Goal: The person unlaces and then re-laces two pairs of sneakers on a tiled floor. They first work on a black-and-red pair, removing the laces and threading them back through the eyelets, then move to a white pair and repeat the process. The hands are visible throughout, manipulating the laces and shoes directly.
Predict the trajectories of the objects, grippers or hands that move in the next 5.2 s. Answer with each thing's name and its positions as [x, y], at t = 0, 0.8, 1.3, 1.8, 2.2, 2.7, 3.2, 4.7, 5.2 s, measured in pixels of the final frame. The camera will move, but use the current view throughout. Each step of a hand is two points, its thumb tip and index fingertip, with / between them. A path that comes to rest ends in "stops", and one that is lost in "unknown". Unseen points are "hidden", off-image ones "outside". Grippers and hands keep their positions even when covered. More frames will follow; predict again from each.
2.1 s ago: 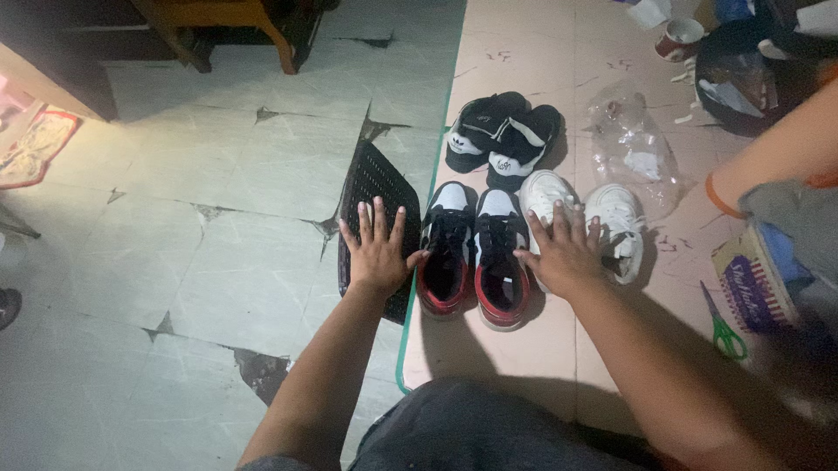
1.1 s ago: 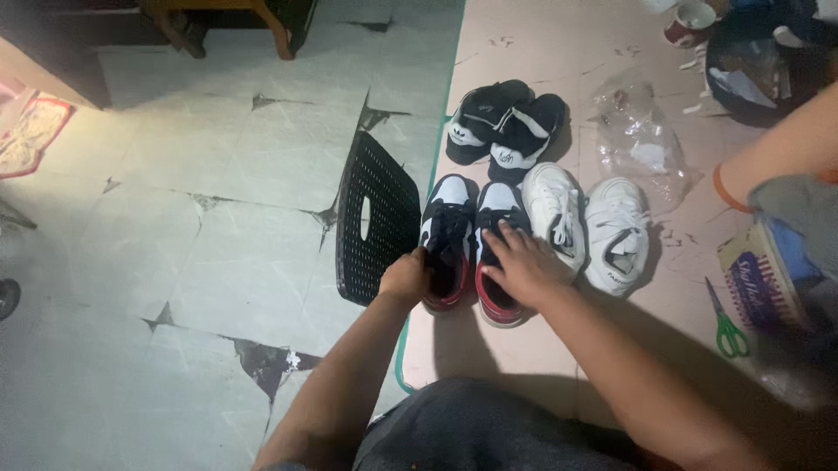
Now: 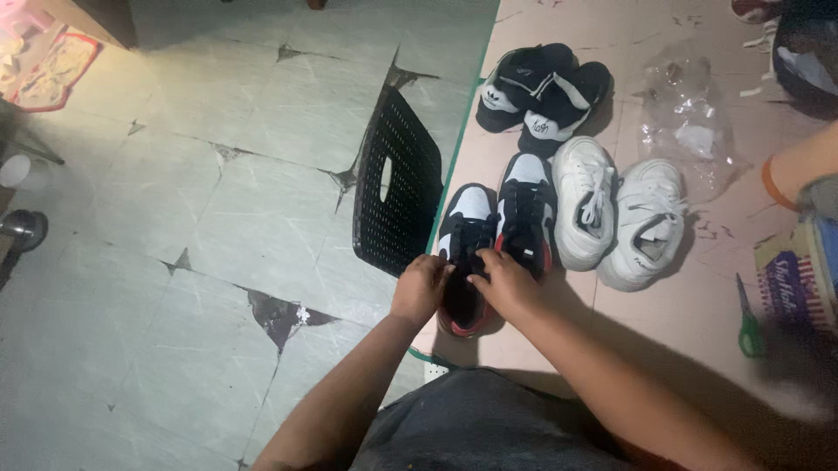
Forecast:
black, white and red sneaker: [466, 259] [465, 259] [468, 258] [473, 260] [472, 262] [473, 262] [469, 265] [489, 284] [488, 295]
black shoelace: [466, 245] [455, 238] [477, 235] [480, 241] [464, 251] [476, 237] [470, 242] [484, 269] [482, 280]
left hand: [450, 265]/[445, 262] [404, 228]/[405, 231] [466, 264]/[460, 253] [470, 267]/[465, 256] [414, 246]/[407, 245] [483, 273]/[486, 265] [461, 264]/[459, 265] [460, 269]/[464, 282] [474, 311]/[472, 314]
right hand: [471, 278]/[479, 251] [464, 269]/[474, 258] [525, 209]/[529, 221] [517, 247]/[510, 247] [492, 281]/[500, 285] [488, 281]/[498, 279] [488, 279]/[498, 284] [515, 288]/[522, 292] [515, 305]/[527, 304]

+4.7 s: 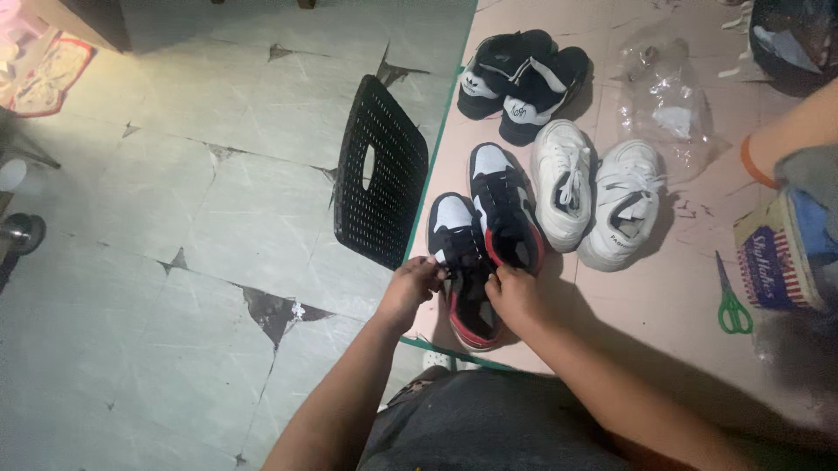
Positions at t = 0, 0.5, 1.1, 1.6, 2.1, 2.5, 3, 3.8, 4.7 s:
black shoelace: [457, 255] [457, 266] [445, 268] [452, 255] [461, 258] [449, 250] [455, 253] [454, 250] [449, 237]
left hand: [434, 256]/[440, 269] [450, 298]/[450, 301] [405, 248]/[407, 262] [464, 312]/[454, 303] [447, 290]/[437, 292] [450, 291]/[440, 288] [451, 289]/[441, 283] [443, 276]/[430, 279] [466, 267]/[466, 259]
right hand: [490, 274]/[498, 277] [489, 289]/[502, 288] [484, 283]/[498, 274] [469, 283]/[466, 277] [504, 262]/[508, 268] [456, 282]/[452, 266] [539, 256]/[549, 252] [489, 267]/[498, 270] [480, 271]/[486, 271]

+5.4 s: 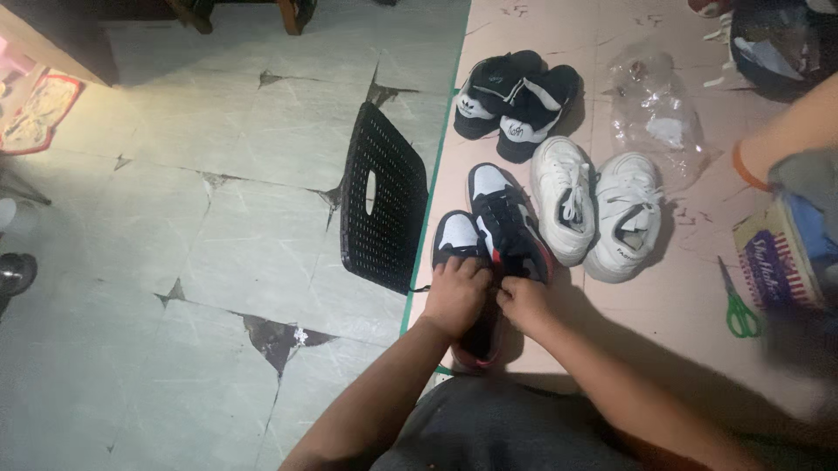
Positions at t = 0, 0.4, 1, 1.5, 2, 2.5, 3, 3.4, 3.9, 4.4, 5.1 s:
black shoelace: [463, 255] [470, 259] [460, 260] [457, 271] [457, 266] [455, 268] [447, 265] [458, 266] [451, 268] [463, 269] [461, 261]
left hand: [479, 288]/[484, 272] [470, 273]/[470, 270] [478, 284]/[473, 277] [500, 332]/[496, 318] [463, 308]/[431, 291] [431, 297]/[429, 295] [439, 301]/[438, 298] [439, 299]/[435, 301] [439, 299]/[434, 301] [441, 301]/[433, 294] [444, 284]/[453, 269]
right hand: [496, 292]/[502, 293] [492, 291]/[498, 298] [492, 290]/[499, 297] [489, 291]/[497, 295] [487, 294]/[494, 276] [505, 292]/[496, 283] [448, 291]/[451, 287] [488, 274]/[492, 266] [466, 279]/[469, 271] [511, 273]/[526, 261] [494, 280]/[505, 283]

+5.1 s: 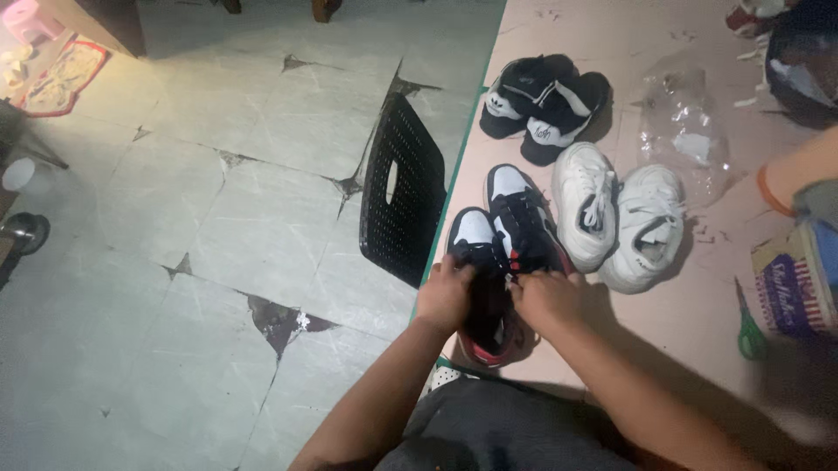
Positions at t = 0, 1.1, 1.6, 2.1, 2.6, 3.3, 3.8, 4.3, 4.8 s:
black shoelace: [481, 262] [470, 256] [460, 264] [476, 267] [492, 272] [480, 266] [476, 264] [457, 271] [453, 273]
left hand: [462, 283]/[471, 268] [453, 236]/[450, 229] [440, 275]/[428, 269] [474, 302]/[454, 283] [470, 302]/[459, 285] [475, 290]/[454, 276] [454, 283]/[447, 269] [491, 280]/[488, 277] [437, 269]/[430, 264]
right hand: [512, 284]/[522, 288] [502, 289]/[505, 265] [498, 287]/[492, 270] [516, 257]/[521, 252] [557, 245]/[550, 256] [490, 296]/[511, 295] [518, 286]/[519, 282] [507, 286]/[507, 276] [510, 290]/[509, 280]

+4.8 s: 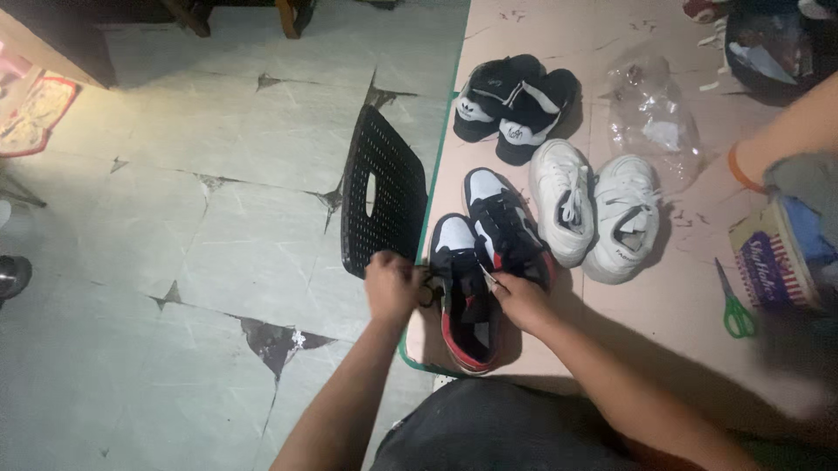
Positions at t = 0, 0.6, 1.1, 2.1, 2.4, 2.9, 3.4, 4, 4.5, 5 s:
black shoelace: [436, 275] [431, 274] [435, 273] [447, 270] [460, 269] [441, 268] [455, 265] stops
left hand: [419, 272]/[412, 268] [479, 278]/[475, 274] [398, 260]/[392, 260] [450, 301]/[439, 303] [448, 300]/[437, 300] [445, 301]/[437, 305] [442, 305]/[442, 309] [448, 301]/[440, 306] [441, 311]/[437, 305] [449, 292]/[438, 295]
right hand: [494, 286]/[492, 276] [494, 287]/[494, 275] [496, 288]/[494, 277] [467, 284]/[459, 278] [506, 263]/[508, 259] [464, 282]/[455, 266] [520, 250]/[525, 248] [491, 270]/[493, 248] [468, 276]/[466, 274] [473, 274]/[490, 270]

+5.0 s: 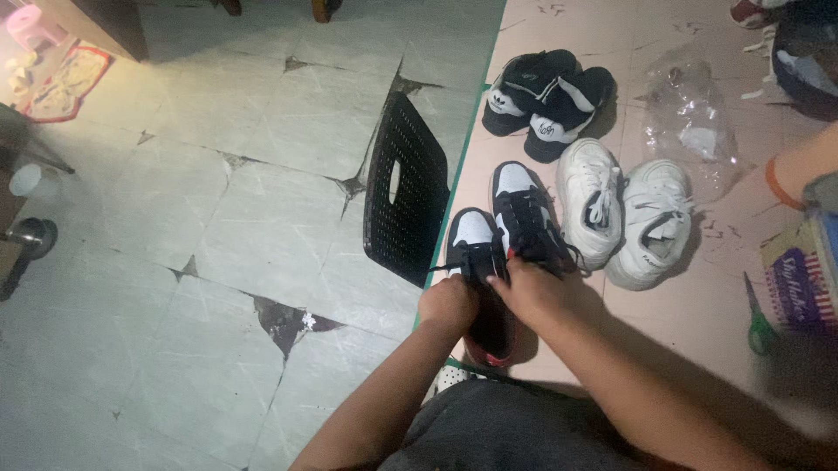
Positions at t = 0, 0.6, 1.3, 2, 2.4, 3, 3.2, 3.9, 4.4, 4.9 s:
black, white and red sneaker: [479, 287] [472, 287] [477, 299] stops
black shoelace: [474, 262] [468, 258] [477, 267] [452, 275] [467, 269] [447, 268] [449, 263] [457, 265] [452, 263] [461, 264]
left hand: [468, 289]/[457, 292] [437, 286]/[429, 295] [479, 277]/[477, 269] [489, 282]/[490, 275] [462, 265]/[457, 263] [395, 217]/[397, 218] [440, 239]/[436, 241] [467, 297]/[453, 287] stops
right hand: [494, 274]/[511, 271] [510, 272]/[512, 273] [501, 286]/[504, 288] [507, 291]/[507, 289] [507, 294]/[508, 295] [508, 292]/[512, 293] [503, 295]/[509, 292] [486, 279]/[485, 276] [472, 287]/[471, 287] [538, 270]/[545, 260]

